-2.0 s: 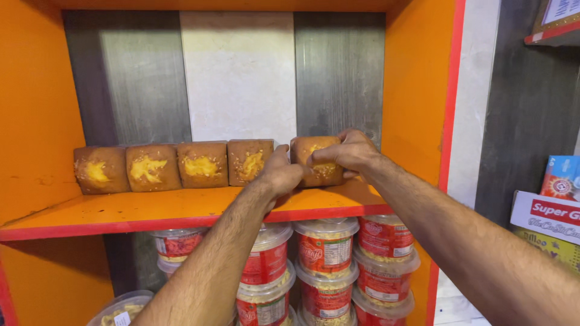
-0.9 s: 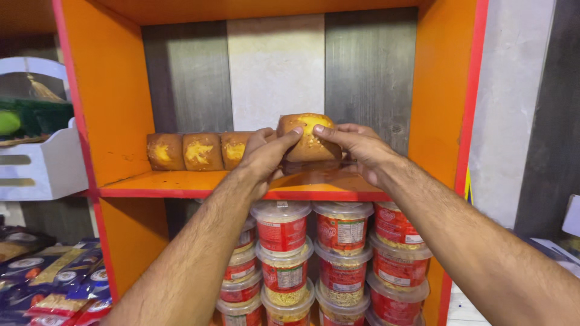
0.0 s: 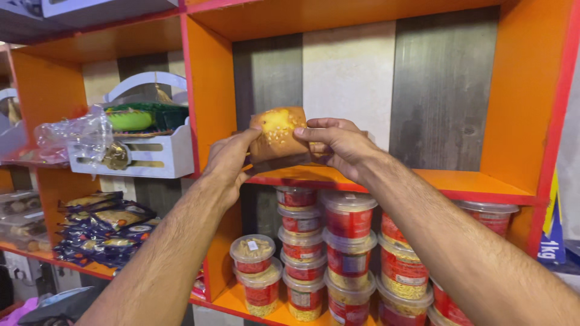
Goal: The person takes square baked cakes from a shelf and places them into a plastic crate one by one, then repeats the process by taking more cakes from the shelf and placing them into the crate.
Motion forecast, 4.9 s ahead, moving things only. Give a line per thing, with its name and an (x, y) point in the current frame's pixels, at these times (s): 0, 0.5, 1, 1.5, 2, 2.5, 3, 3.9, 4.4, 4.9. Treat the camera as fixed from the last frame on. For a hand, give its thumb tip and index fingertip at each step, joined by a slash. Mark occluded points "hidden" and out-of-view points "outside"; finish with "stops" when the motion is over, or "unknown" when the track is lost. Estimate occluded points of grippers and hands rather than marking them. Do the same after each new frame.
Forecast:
square baked cake: (278, 136) (198, 165) (78, 204) outside outside outside outside outside outside outside
left hand: (261, 123)/(256, 135) (194, 153)/(175, 157) (71, 193)/(71, 195) outside outside outside outside outside outside outside
right hand: (294, 131)/(303, 126) (213, 163)/(227, 132) (102, 184)/(130, 165) outside/(20, 254) outside outside outside outside outside outside

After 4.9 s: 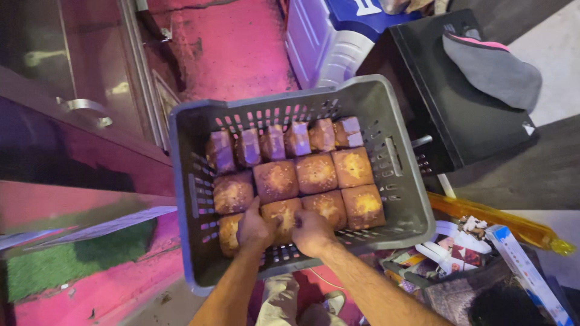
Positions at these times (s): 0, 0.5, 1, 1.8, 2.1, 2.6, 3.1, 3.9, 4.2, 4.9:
left hand: (282, 218)/(260, 197) (282, 219)/(262, 203) (271, 215)/(258, 213) (271, 190)/(265, 182) (304, 166)/(285, 151) (443, 66)/(410, 30) outside unknown
right hand: (294, 229)/(294, 226) (295, 230)/(296, 230) (293, 228)/(292, 227) (342, 194)/(336, 188) (387, 178)/(373, 165) outside unknown

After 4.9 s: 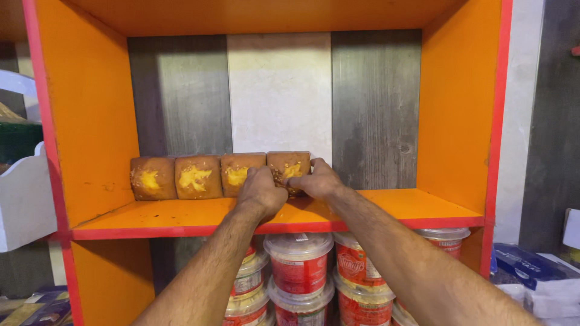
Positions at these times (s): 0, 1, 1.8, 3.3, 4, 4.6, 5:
square baked cake: (288, 170) (305, 176) (309, 171) (141, 208) outside hidden hidden
left hand: (286, 185)/(272, 183) (292, 184)/(289, 177) (311, 165)/(280, 157) (118, 157)/(120, 193) outside unknown
right hand: (284, 185)/(308, 163) (305, 182)/(317, 172) (315, 165)/(321, 161) (135, 162)/(160, 189) outside unknown

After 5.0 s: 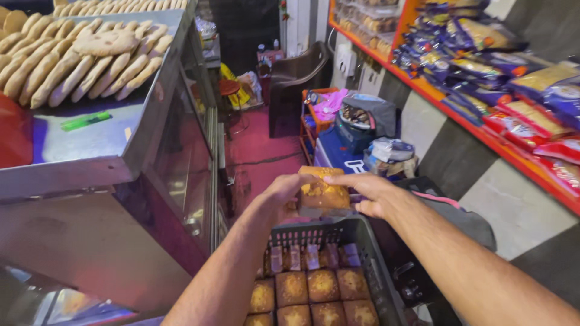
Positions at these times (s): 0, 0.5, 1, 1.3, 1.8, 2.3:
square baked cake: (323, 191) (289, 242) (274, 283) (266, 296) (261, 299) (259, 297)
left hand: (322, 184)/(313, 185) (288, 235)/(285, 234) (270, 280)/(269, 282) (258, 297)/(263, 290) (264, 301)/(251, 290) (263, 307)/(247, 301)
right hand: (320, 178)/(332, 180) (284, 232)/(297, 232) (275, 283)/(278, 279) (274, 299)/(273, 291) (266, 303)/(266, 292) (268, 301)/(272, 291)

